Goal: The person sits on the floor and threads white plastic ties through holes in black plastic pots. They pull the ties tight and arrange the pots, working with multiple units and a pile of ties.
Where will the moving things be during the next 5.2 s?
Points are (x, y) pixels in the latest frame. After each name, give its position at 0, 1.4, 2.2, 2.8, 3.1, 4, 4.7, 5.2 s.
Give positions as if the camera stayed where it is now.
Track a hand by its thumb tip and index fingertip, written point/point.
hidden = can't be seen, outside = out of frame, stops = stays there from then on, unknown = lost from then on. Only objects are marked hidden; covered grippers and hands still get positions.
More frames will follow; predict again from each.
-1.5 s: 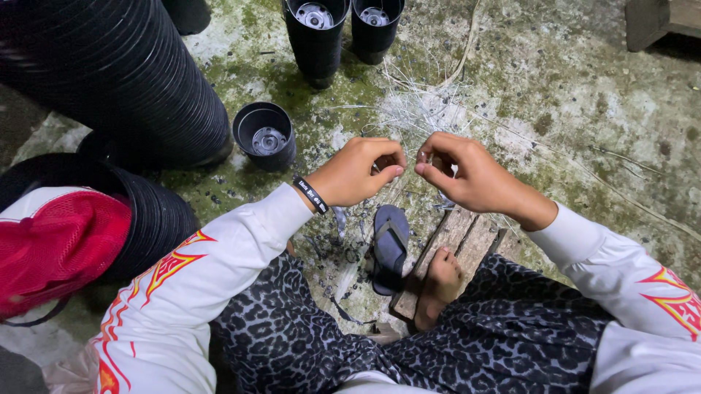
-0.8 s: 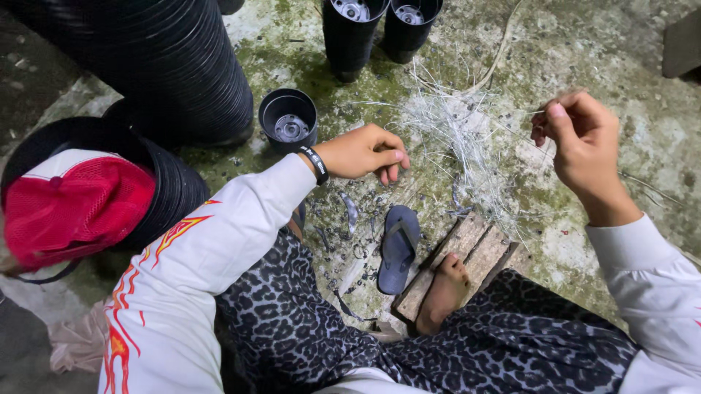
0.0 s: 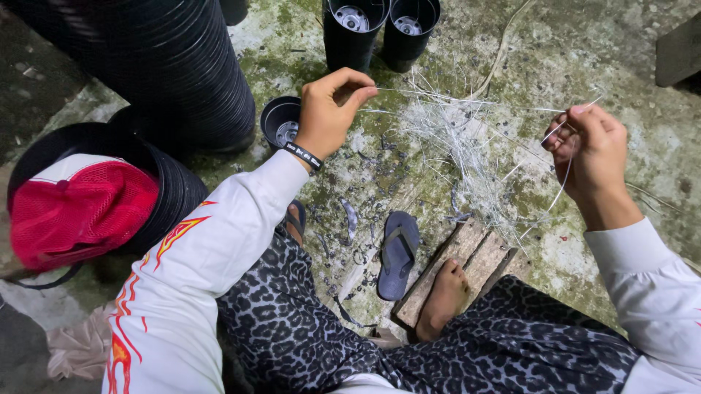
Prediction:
black plastic pot: (284, 123) (284, 123) (284, 123) (284, 123) (284, 123) (291, 123) (304, 107) (409, 143)
thin white wire hanger: (504, 106) (516, 109) (444, 162) (458, 145) (495, 110) (499, 132) (557, 83) (549, 87)
left hand: (373, 90)/(371, 83) (362, 124)/(365, 111) (439, 169)/(438, 163) (421, 155)/(416, 164) (383, 127)/(368, 141) (293, 141)/(292, 146) (290, 130)/(304, 122) (362, 168)/(376, 160)
right hand: (575, 108)/(573, 120) (591, 106)/(580, 124) (453, 159)/(454, 162) (477, 138)/(475, 145) (547, 108)/(539, 121) (515, 125)/(513, 139) (589, 91)/(581, 102) (563, 75)/(555, 92)

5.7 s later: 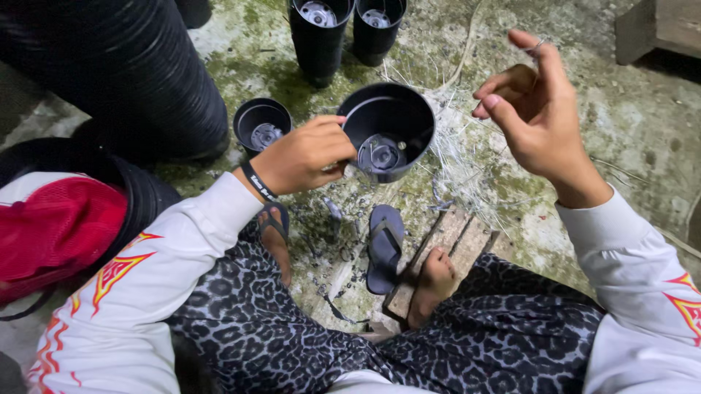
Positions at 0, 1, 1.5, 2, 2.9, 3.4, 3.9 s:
black plastic pot: (386, 130) (371, 100) (372, 109) (380, 143) (377, 151) stops
thin white wire hanger: (526, 53) (413, 69) (390, 50) (335, 110) (315, 10) (303, 16) (320, 9)
left hand: (346, 171)/(353, 157) (338, 148)/(342, 139) (336, 156)/(341, 147) (334, 164)/(341, 160) stops
right hand: (489, 100)/(512, 44) (454, 148)/(448, 144) (461, 154)/(457, 152) (468, 126)/(462, 127) (442, 143)/(435, 146) stops

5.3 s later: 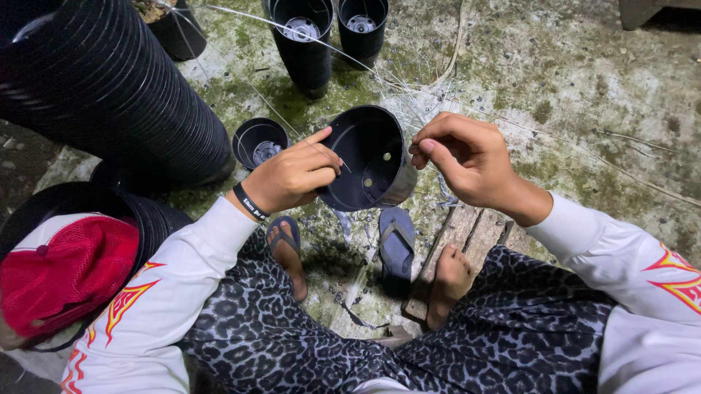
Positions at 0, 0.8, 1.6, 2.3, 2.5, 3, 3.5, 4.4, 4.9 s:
black plastic pot: (367, 158) (372, 160) (373, 161) (371, 162) (370, 155) (371, 150) (372, 149) (384, 133) (386, 131)
thin white wire hanger: (294, 31) (299, 23) (281, 39) (283, 40) (292, 27) (291, 32) (311, 27) (384, 93) (388, 116)
left hand: (317, 183)/(325, 180) (320, 188)/(326, 184) (318, 195)/(324, 187) (321, 196)/(329, 187) (324, 193)/(332, 184) (333, 174)/(342, 177) (345, 173)/(343, 178) (370, 163)/(366, 165) (373, 162)/(371, 163)
right hand: (425, 143)/(418, 146) (433, 139)/(420, 144) (432, 144)/(420, 150) (426, 142)/(415, 148) (425, 137)/(414, 138) (420, 135)/(416, 132) (424, 132)/(421, 128) (429, 107)/(425, 107) (435, 97)/(429, 100)

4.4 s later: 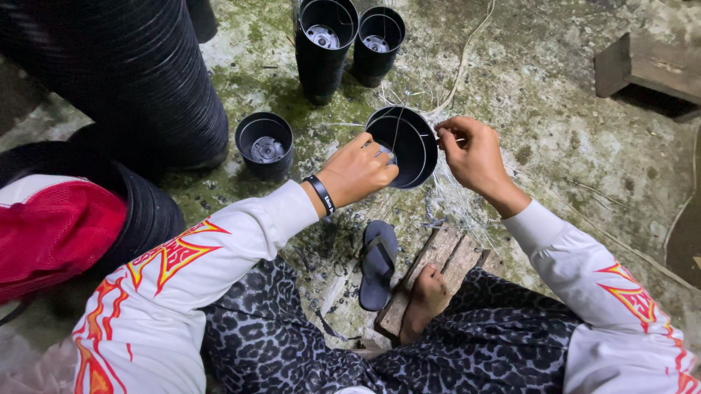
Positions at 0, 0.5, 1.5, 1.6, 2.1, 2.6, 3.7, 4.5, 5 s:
black plastic pot: (400, 147) (402, 145) (396, 141) (397, 143) (397, 144) (397, 156) (397, 152) (408, 192) (400, 206)
thin white wire hanger: (403, 109) (400, 132) (439, 165) (439, 164) (400, 159) (410, 162) (412, 158) (462, 167) (486, 173)
left hand: (381, 172)/(377, 173) (385, 172)/(383, 173) (387, 171)/(389, 173) (387, 173)/(388, 175) (385, 172)/(388, 172) (387, 183)/(397, 183) (389, 180)/(396, 180) (392, 161)/(399, 136) (397, 172)/(398, 159)
right hand: (443, 130)/(439, 130) (447, 123)/(441, 124) (431, 122)/(435, 119) (431, 122)/(434, 120) (416, 136)/(431, 117) (410, 142)/(427, 126) (413, 132)/(433, 114) (410, 157)/(413, 132) (405, 169)/(405, 150)

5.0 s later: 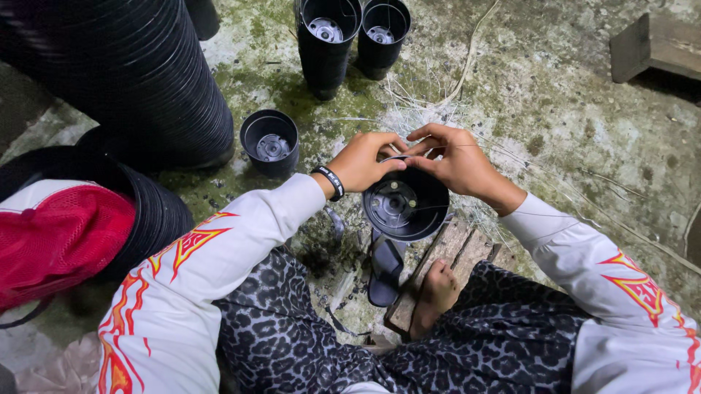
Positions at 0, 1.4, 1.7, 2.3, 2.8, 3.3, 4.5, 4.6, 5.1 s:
black plastic pot: (405, 199) (402, 209) (402, 204) (400, 192) (389, 184) (391, 183) (393, 183) (393, 185) (396, 188)
thin white wire hanger: (493, 164) (520, 166) (526, 167) (491, 154) (469, 153) (429, 148) (481, 166) (484, 166) (479, 176)
left hand: (402, 166)/(402, 152) (410, 171)/(414, 168) (409, 165)/(412, 157) (407, 147)/(406, 141) (405, 136)/(399, 138) (404, 138)/(399, 136) (399, 143)/(402, 129) stops
right hand: (411, 162)/(410, 143) (419, 157)/(418, 150) (411, 160)/(410, 148) (413, 154)/(415, 149) (410, 146)/(413, 145) (411, 146)/(414, 143) (414, 150)/(407, 138) stops

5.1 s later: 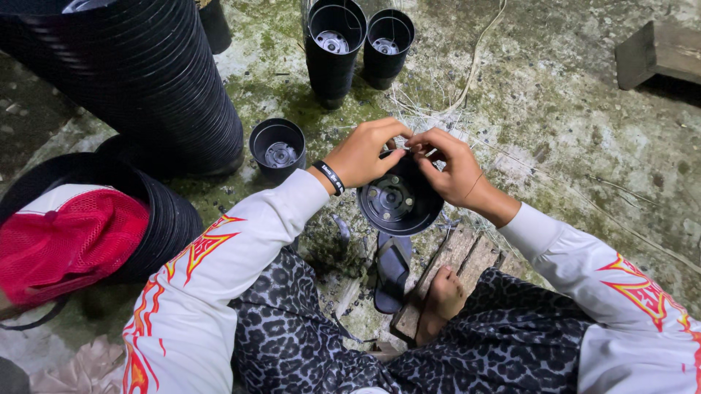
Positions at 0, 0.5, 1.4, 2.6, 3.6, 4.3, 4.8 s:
black plastic pot: (400, 193) (398, 196) (391, 187) (397, 181) (399, 196) (408, 189) (424, 188)
thin white wire hanger: (482, 181) (513, 213) (523, 168) (503, 173) (538, 174) (512, 167) (510, 160)
left hand: (403, 152)/(410, 137) (401, 159)/(402, 146) (404, 154)/(399, 143) (407, 151)/(410, 146) (403, 158)/(400, 155) (404, 150)/(406, 134) (388, 197)/(396, 190)
right hand: (420, 159)/(409, 146) (416, 162)/(411, 154) (411, 156)/(410, 146) (418, 145)/(417, 138) (416, 160)/(410, 154) (420, 152)/(420, 142) (440, 144)/(438, 143)

